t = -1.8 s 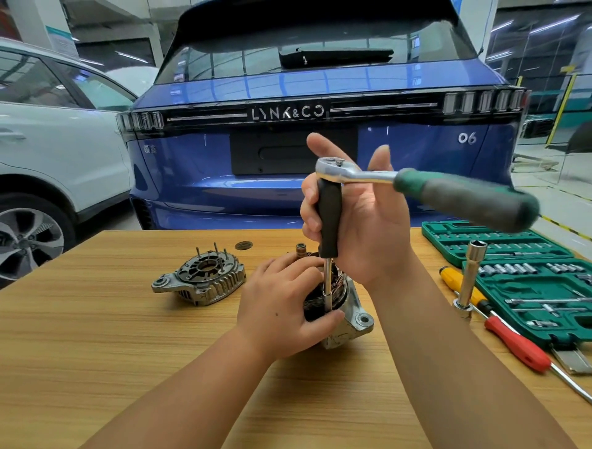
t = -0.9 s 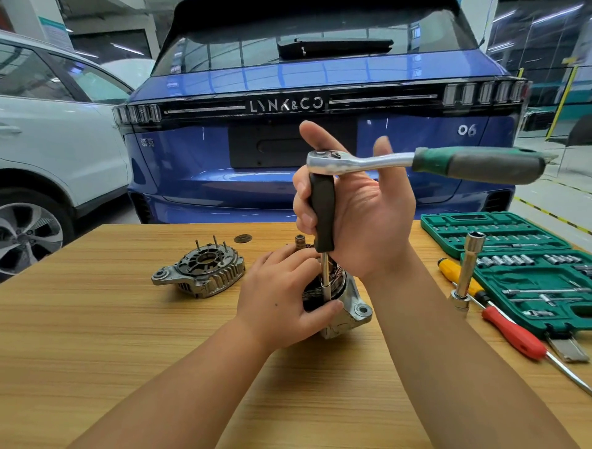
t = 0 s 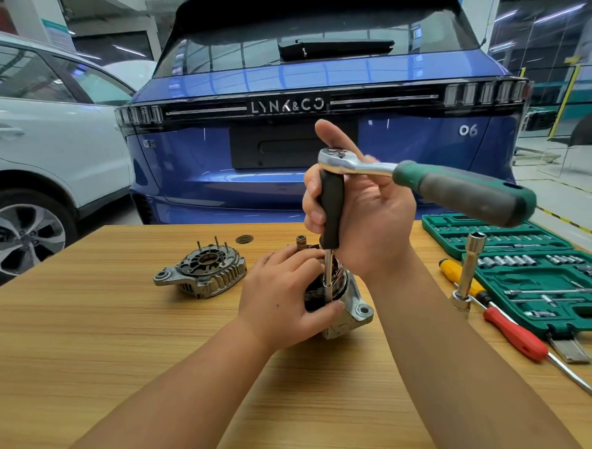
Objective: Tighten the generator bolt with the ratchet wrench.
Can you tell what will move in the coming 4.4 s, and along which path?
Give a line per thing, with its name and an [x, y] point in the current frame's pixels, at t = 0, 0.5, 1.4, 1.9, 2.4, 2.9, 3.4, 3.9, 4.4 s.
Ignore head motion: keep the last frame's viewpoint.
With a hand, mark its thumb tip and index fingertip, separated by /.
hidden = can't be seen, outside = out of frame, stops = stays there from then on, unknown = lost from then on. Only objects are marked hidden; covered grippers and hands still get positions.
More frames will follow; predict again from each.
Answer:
green-handled ratchet wrench: [421, 181] [352, 150] hidden hidden hidden hidden hidden outside [534, 374]
black-handled socket driver: [330, 228] [340, 228] [319, 246] [329, 225] [366, 249] [349, 322] [360, 321] [384, 318] [403, 317]
generator body: [333, 296] [332, 295] [331, 297] [327, 289] [300, 286] stops
left hand: [339, 298]/[323, 274] [339, 298]/[322, 276] [338, 305]/[319, 281] [340, 307]/[323, 271] [377, 280]/[390, 286] [331, 334]/[344, 355] [342, 332]/[353, 338] [370, 332]/[383, 355] [391, 330]/[404, 345]
right hand: [352, 160]/[309, 131] [326, 154]/[316, 156] [299, 168]/[300, 145] [313, 137]/[316, 121] [382, 140]/[374, 162] [413, 284]/[372, 297] [415, 296]/[392, 303] [487, 297]/[466, 291] [503, 351]/[470, 325]

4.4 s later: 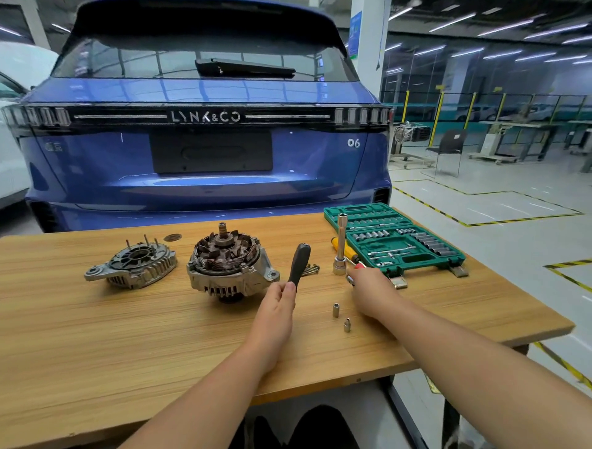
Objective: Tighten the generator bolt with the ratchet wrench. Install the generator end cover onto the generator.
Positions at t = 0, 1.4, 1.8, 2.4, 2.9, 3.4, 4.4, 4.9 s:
green-handled ratchet wrench: [351, 279] [371, 304] stops
black-handled socket driver: [297, 270] [336, 257] [342, 257] [371, 233] [364, 292] [358, 309] [335, 306] [321, 304]
small steel socket: hidden hidden hidden [317, 283] [321, 296] [327, 294] [343, 313] [352, 323]
left hand: [289, 279]/[299, 289] [324, 295]/[325, 303] [323, 289]/[319, 304] [316, 277]/[311, 298] [326, 293]/[320, 297] [333, 295]/[327, 290] [279, 320]/[277, 307] [149, 297]/[145, 296]
right hand: [362, 288]/[347, 277] [336, 245]/[336, 239] [346, 242]/[349, 236] [380, 227]/[383, 227] [347, 277]/[352, 277] [345, 298]/[352, 292] [279, 256]/[288, 252] [243, 252]/[263, 245]

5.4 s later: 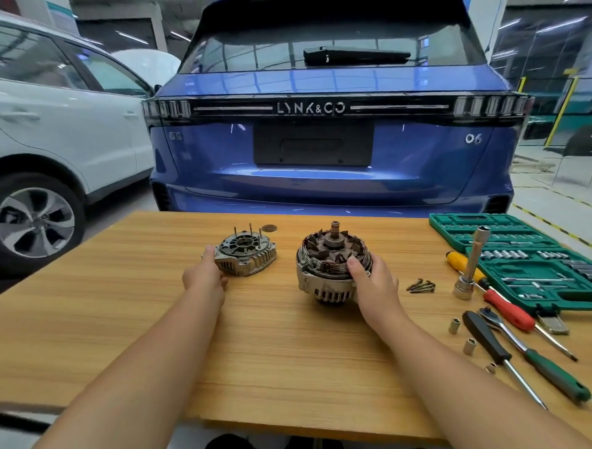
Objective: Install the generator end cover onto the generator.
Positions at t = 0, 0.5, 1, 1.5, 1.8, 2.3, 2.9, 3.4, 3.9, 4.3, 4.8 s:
generator body: [333, 266] [331, 266] [332, 269] [335, 271] [333, 275] [329, 276] [328, 281] [328, 281] [331, 284] stops
silver generator end cover: [244, 253] [248, 256] [283, 198] [317, 209] [310, 208] [302, 221] [317, 233] [317, 233] [334, 236] [332, 242] [333, 244]
left hand: [210, 245]/[214, 262] [221, 259]/[225, 256] [233, 206]/[242, 207] [261, 209]/[270, 217] [255, 209]/[265, 215] [251, 219]/[260, 227] [263, 225]/[272, 232] [263, 218]/[272, 227] [286, 217]/[293, 227] [285, 221]/[292, 234] [286, 218]/[290, 236]
right hand: [352, 256]/[365, 248] [349, 257]/[365, 250] [388, 223]/[380, 237] [382, 250]/[382, 273] [372, 266]/[372, 296] [357, 266]/[374, 276] [361, 279]/[362, 291] [366, 287]/[359, 295] [365, 285]/[360, 293] [363, 285]/[359, 292] [360, 288]/[355, 291]

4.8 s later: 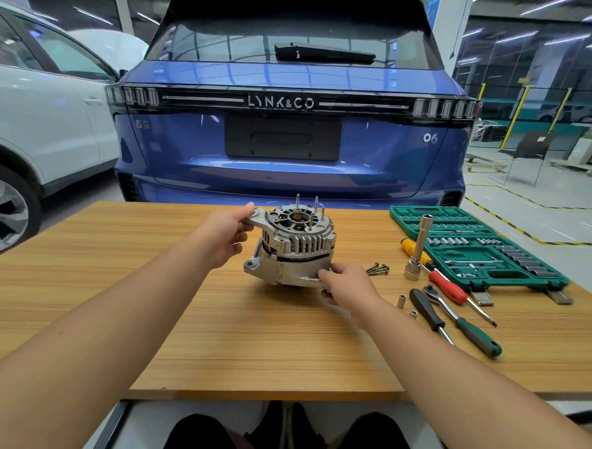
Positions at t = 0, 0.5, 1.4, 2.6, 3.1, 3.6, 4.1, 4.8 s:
left hand: [253, 206]/[256, 222] [264, 200]/[274, 223] [252, 204]/[267, 220] [271, 223]/[273, 226] [298, 243]/[271, 231] [305, 259]/[273, 234] stops
right hand: [321, 270]/[316, 273] [325, 212]/[317, 221] [324, 225]/[317, 238] [325, 220]/[321, 241] [327, 216]/[320, 240] [392, 261]/[394, 271] [385, 267]/[386, 275] [302, 216]/[301, 216]

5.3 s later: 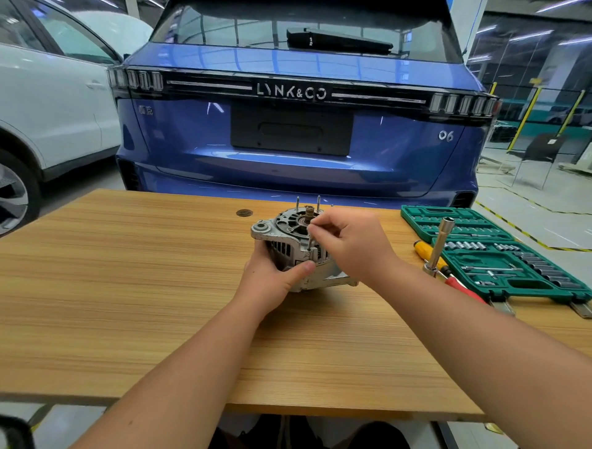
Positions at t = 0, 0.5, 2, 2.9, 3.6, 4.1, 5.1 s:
silver generator end cover: [296, 233] [299, 234] [309, 233] [308, 232] [308, 233] [311, 232] [313, 231]
long thin bolt: hidden hidden [370, 203] [339, 229] [338, 245] hidden hidden
long thin bolt: hidden hidden [408, 321] [408, 321] [380, 295] [371, 286] [421, 258]
left hand: [314, 263]/[283, 231] [313, 266]/[280, 231] [325, 283]/[279, 256] [333, 263]/[271, 215] [333, 260]/[274, 219] [331, 262]/[274, 219] [312, 268]/[282, 221]
right hand: [311, 225]/[309, 224] [328, 246]/[305, 242] [377, 198]/[383, 198] [340, 221]/[341, 216] [347, 242]/[333, 242] [354, 285]/[347, 275] [376, 237]/[374, 228]

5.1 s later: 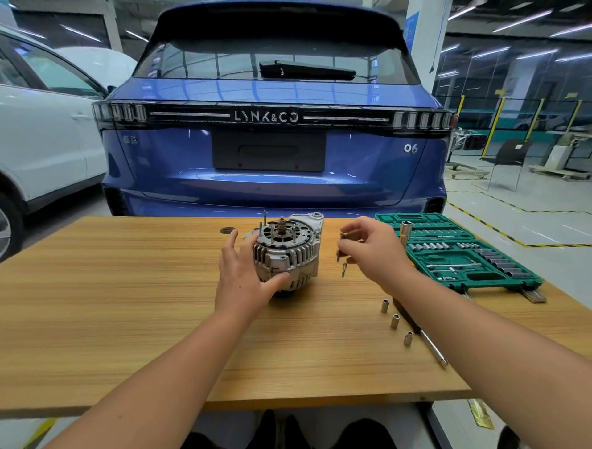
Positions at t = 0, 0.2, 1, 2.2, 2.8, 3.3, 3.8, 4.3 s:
long thin bolt: [339, 248] [313, 234] [288, 249] hidden hidden hidden hidden hidden
long thin bolt: [344, 269] [344, 269] hidden hidden [345, 275] [292, 234] [288, 250] [289, 253]
left hand: [287, 274]/[258, 234] [288, 274]/[265, 237] [292, 265]/[267, 239] [293, 276]/[270, 240] [267, 260]/[252, 225] [287, 265]/[265, 238] [290, 265]/[267, 241] [290, 266]/[268, 243]
right hand: [340, 242]/[338, 234] [313, 231]/[312, 226] [296, 239]/[292, 234] [338, 265]/[344, 265] [340, 284]/[338, 273] [295, 231]/[291, 224] [290, 248]/[283, 242] [296, 258]/[285, 247]

